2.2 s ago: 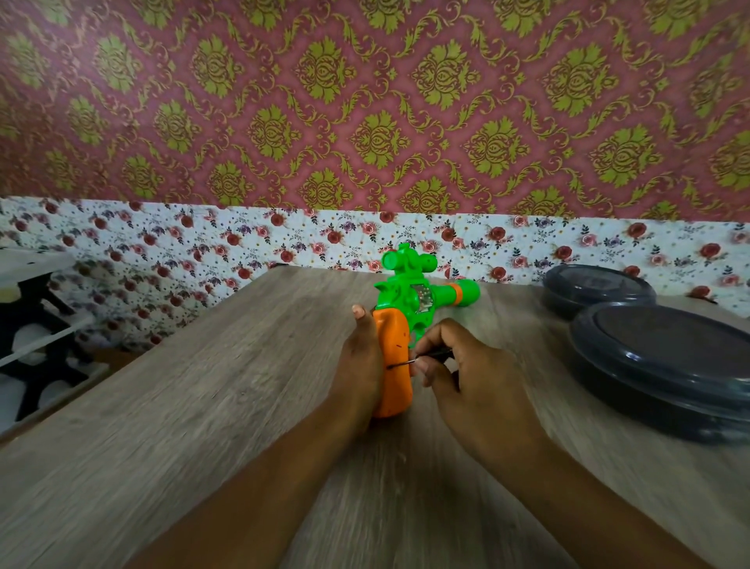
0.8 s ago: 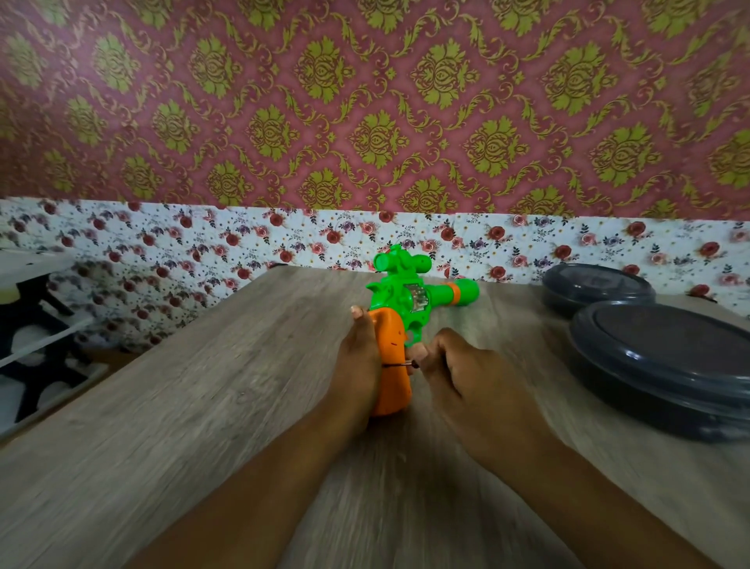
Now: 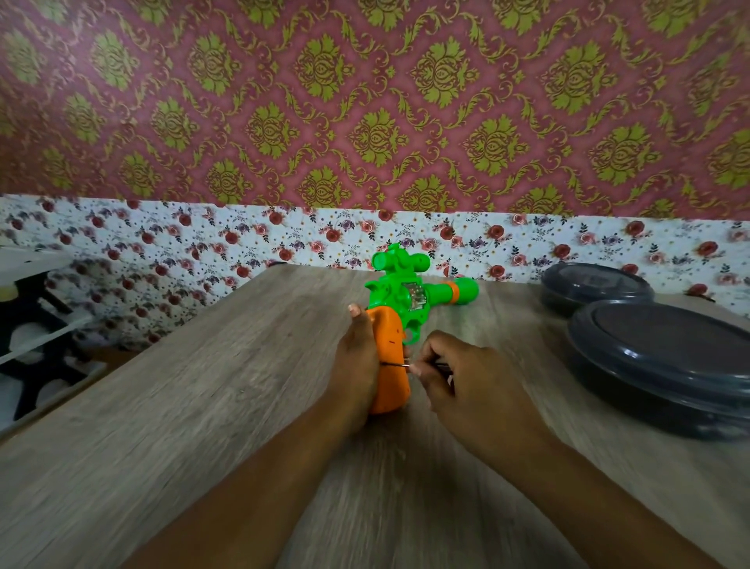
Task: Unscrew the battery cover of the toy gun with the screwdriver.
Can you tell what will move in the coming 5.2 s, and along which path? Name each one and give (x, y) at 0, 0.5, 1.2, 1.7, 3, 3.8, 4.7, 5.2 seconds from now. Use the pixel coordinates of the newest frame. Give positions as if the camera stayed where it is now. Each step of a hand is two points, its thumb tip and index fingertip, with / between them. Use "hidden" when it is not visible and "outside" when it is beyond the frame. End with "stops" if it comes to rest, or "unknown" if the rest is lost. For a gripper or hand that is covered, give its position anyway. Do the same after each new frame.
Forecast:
small black screwdriver: (422, 367) (423, 361) (444, 350) (422, 367) (403, 365) (433, 360) (409, 365) (419, 370)
left hand: (356, 302)/(380, 315) (355, 301)/(392, 321) (350, 304)/(398, 325) (369, 306)/(395, 326) (356, 306)/(393, 337) (358, 316)/(393, 338) (364, 314)/(420, 328) (365, 313)/(409, 336)
right hand: (406, 358)/(418, 369) (405, 356)/(420, 369) (428, 347)/(426, 354) (407, 361)/(401, 341) (414, 368)/(413, 346) (421, 357)/(414, 359) (416, 349)/(416, 333) (408, 359)/(412, 348)

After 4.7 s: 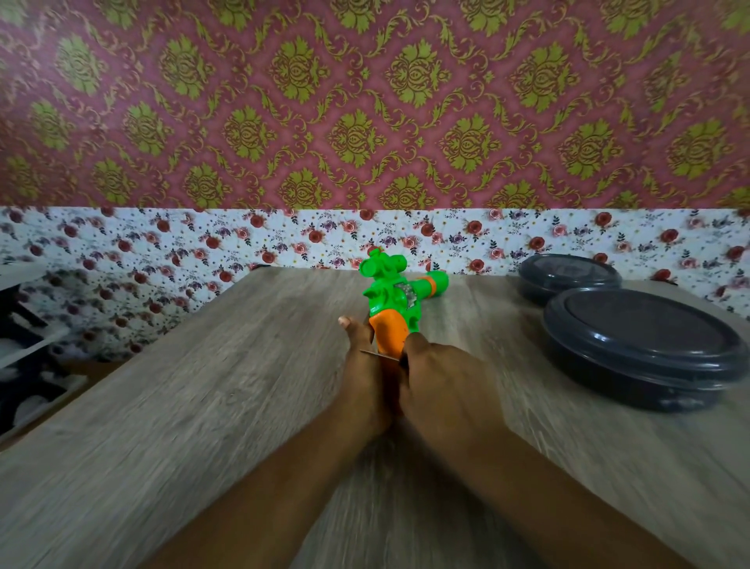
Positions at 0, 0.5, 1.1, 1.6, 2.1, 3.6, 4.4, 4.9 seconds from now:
green and orange toy gun: (395, 307) (391, 307) (398, 306) (396, 306) (385, 309) (384, 308) (376, 317) (395, 308)
small black screwdriver: (394, 359) (404, 363) (421, 350) (397, 362) (431, 344) (486, 374) (420, 361) (416, 365)
left hand: (348, 312)/(404, 323) (350, 311)/(394, 332) (350, 308)/(402, 318) (354, 311)/(404, 316) (338, 315)/(392, 322) (395, 326)/(389, 317) (387, 334)/(369, 332) (377, 330)/(381, 299)
right hand: (400, 343)/(400, 328) (393, 353)/(396, 342) (408, 354)/(410, 360) (402, 342)/(401, 332) (407, 345)/(407, 358) (481, 388)/(487, 387) (396, 363)/(410, 382) (386, 378)/(414, 390)

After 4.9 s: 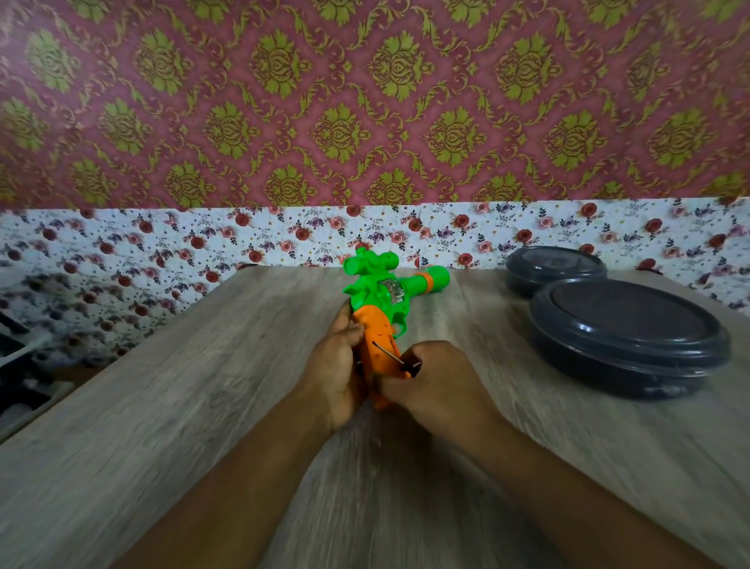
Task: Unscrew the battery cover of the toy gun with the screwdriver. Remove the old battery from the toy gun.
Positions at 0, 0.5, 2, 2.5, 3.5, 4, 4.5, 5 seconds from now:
small black screwdriver: (401, 361) (487, 336) (406, 316) (390, 328) (413, 311) (417, 301) (414, 301) (414, 327)
orange battery cover: (384, 358) (471, 329) hidden hidden hidden hidden hidden hidden
left hand: (363, 327)/(367, 296) (363, 326)/(359, 297) (361, 321)/(354, 295) (361, 323)/(361, 299) (378, 313)/(354, 286) (386, 314)/(360, 283) (383, 319)/(358, 287) (372, 320)/(352, 292)
right hand: (371, 375)/(400, 386) (460, 344)/(498, 359) (399, 306)/(397, 317) (383, 326)/(372, 329) (409, 294)/(408, 298) (413, 287)/(409, 289) (412, 277)/(406, 284) (408, 333)/(389, 335)

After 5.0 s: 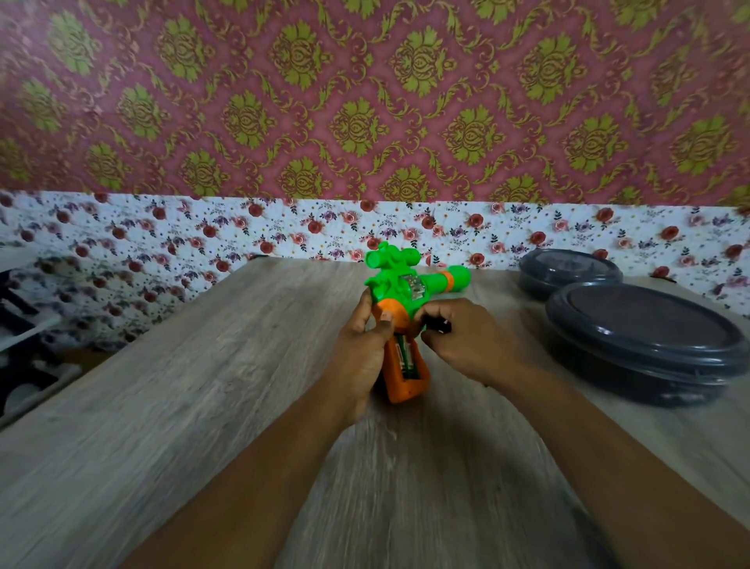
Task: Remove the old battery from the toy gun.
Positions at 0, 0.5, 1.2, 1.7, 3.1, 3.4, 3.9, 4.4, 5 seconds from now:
small black screwdriver: (431, 323) (422, 345) (428, 305) (423, 320) (462, 292) (435, 336) (428, 340) (426, 336) (444, 324)
left hand: (389, 314)/(369, 286) (384, 315)/(364, 288) (384, 318)/(361, 290) (379, 317)/(362, 289) (396, 310)/(380, 279) (388, 312)/(377, 285) (387, 316)/(378, 289) (390, 319)/(384, 289) (386, 318)/(374, 293)
right hand: (425, 329)/(406, 330) (419, 356)/(395, 348) (425, 290)/(415, 307) (402, 324)/(391, 325) (452, 269)/(444, 289) (415, 339)/(406, 321) (406, 349)/(407, 344) (409, 348)/(404, 331) (408, 326)/(423, 324)

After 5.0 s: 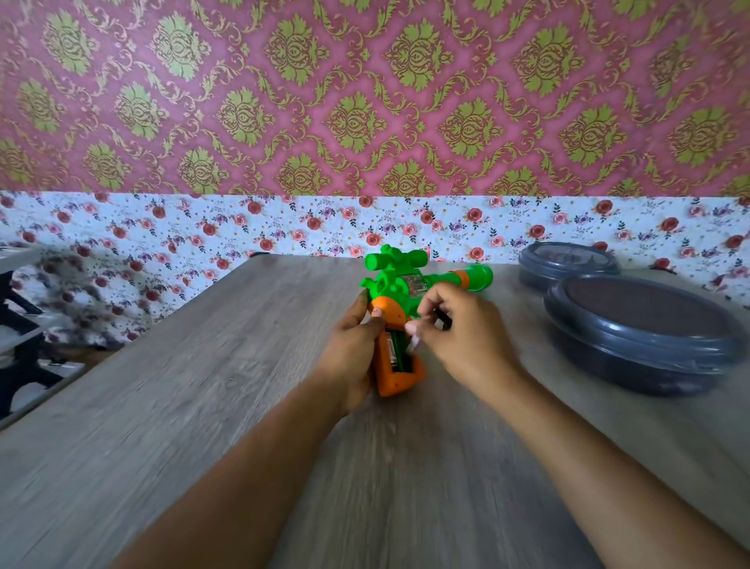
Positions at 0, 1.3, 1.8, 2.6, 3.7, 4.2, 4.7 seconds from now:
small black screwdriver: (441, 317) (444, 308) (417, 313) (410, 319) (459, 296) (424, 334) (487, 289)
AA battery: (415, 341) (495, 387) stops
AA battery: (395, 352) (396, 353) (396, 352) (401, 357) (401, 350) (402, 352) (460, 326)
left hand: (384, 312)/(372, 287) (382, 314)/(367, 291) (384, 312)/(376, 287) (398, 313)/(384, 278) stops
right hand: (406, 320)/(421, 317) (436, 301)/(422, 315) (420, 298)/(407, 300) (395, 314)/(393, 318) (458, 257)/(449, 291) (404, 338)/(404, 327) (454, 303)/(462, 309)

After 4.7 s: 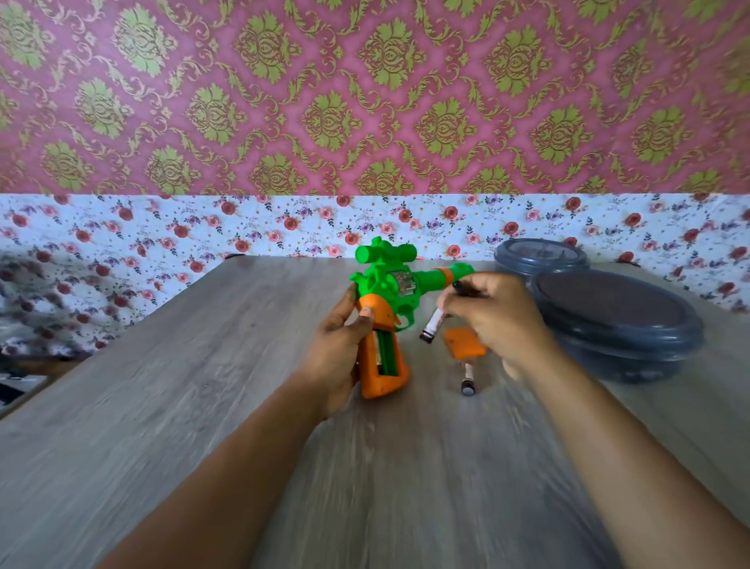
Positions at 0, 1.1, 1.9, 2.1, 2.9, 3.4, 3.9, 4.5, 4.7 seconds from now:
green and orange toy gun: (389, 296) (387, 296) (386, 296) (382, 297) (376, 313) (372, 317) (371, 314) (376, 313) (376, 313)
small black screwdriver: (461, 286) (405, 346) (408, 333) (429, 309) (521, 351) (436, 387) (439, 433) stops
AA battery: (434, 324) hidden hidden (488, 385) stops
AA battery: (379, 355) (378, 355) (381, 356) (402, 339) (509, 390) stops
large round lidded container: (612, 324) (612, 324) (612, 324) (612, 324) (612, 324) (612, 324) (612, 324) (633, 319) (676, 325)
left hand: (370, 311)/(359, 280) (368, 311)/(361, 282) (363, 310)/(354, 282) (363, 311)/(355, 286) (371, 331)/(362, 336) (354, 335)/(346, 343) (354, 317)/(328, 302) (398, 342)/(378, 323) (401, 343)/(379, 322)
right hand: (429, 301)/(437, 306) (387, 346)/(374, 325) (379, 334)/(403, 340) (406, 315)/(422, 321) (495, 359)/(518, 371) (424, 395)/(410, 389) (441, 329)/(445, 329) (592, 333)/(559, 294) (643, 345)/(605, 305)

